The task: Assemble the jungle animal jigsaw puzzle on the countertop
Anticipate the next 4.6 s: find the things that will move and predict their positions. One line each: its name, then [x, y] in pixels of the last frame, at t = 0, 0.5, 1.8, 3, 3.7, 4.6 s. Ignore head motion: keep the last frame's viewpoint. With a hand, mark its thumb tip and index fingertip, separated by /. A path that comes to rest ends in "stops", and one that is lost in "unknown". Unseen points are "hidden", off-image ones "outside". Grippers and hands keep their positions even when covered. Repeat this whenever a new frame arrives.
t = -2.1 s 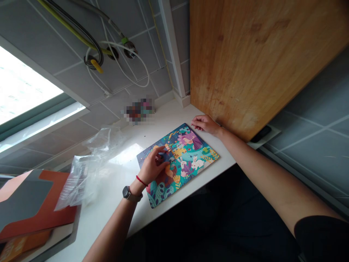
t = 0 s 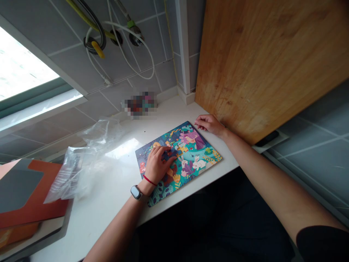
dark blue puzzle piece with orange marks: [170, 153] [163, 150] [158, 149] stops
left hand: [174, 156]/[171, 150] [163, 151]/[161, 148] [164, 152]/[163, 157] [166, 154]/[167, 151] [165, 155]/[167, 153] [163, 154]/[167, 149]
right hand: [193, 122]/[196, 126] [193, 122]/[196, 126] [165, 144]/[166, 143] [168, 146]/[171, 141] [168, 144]/[164, 144] [167, 139]/[169, 136]

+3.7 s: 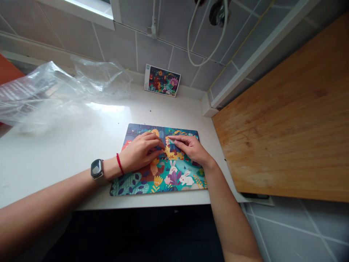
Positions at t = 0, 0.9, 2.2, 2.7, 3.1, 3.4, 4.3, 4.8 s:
teal and yellow puzzle piece: [192, 137] [192, 137] [192, 137] [192, 137] [196, 137] [194, 134] [171, 150] [175, 153]
left hand: [163, 150]/[165, 149] [162, 149]/[168, 146] [153, 127]/[155, 126] [155, 133]/[158, 131] [156, 134]/[159, 133] [157, 136]/[159, 134] [162, 157]/[166, 159] [162, 158]/[167, 159]
right hand: [173, 142]/[168, 139] [177, 137]/[179, 135] [193, 142]/[193, 138] [190, 143]/[190, 133] [193, 141]/[196, 134] [193, 136]/[196, 132] [166, 147]/[172, 150] [197, 129]/[197, 132]

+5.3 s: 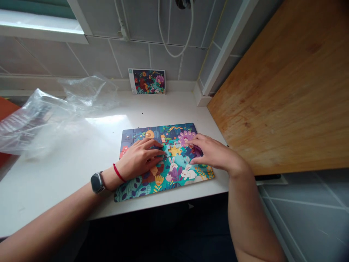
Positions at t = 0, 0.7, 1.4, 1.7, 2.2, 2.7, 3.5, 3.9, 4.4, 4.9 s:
left hand: [162, 158]/[165, 155] [161, 155]/[163, 155] [161, 156]/[162, 157] [162, 157]/[163, 152] [160, 155]/[161, 150] [161, 157]/[156, 153] [162, 156]/[161, 148] [161, 155]/[160, 146] [159, 154]/[160, 142] [160, 155]/[161, 145]
right hand: [191, 162]/[184, 145] [183, 152]/[179, 143] [171, 154]/[167, 149] [171, 154]/[167, 145] [178, 146]/[171, 141] [192, 130]/[188, 129] [193, 155]/[186, 142] [192, 158]/[188, 149] [193, 158]/[190, 148] [190, 154]/[188, 148]

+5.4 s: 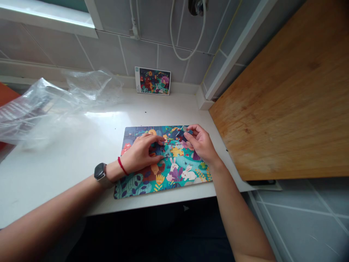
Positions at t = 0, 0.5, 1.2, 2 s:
dark purple puzzle piece: [184, 135] [175, 136] [169, 145] [173, 147]
left hand: [160, 154]/[164, 143] [160, 154]/[165, 144] [145, 141]/[151, 142] [164, 156]/[164, 148]
right hand: [184, 133]/[186, 131] [179, 134]/[179, 132] [169, 144]/[169, 142] [173, 151]/[174, 150]

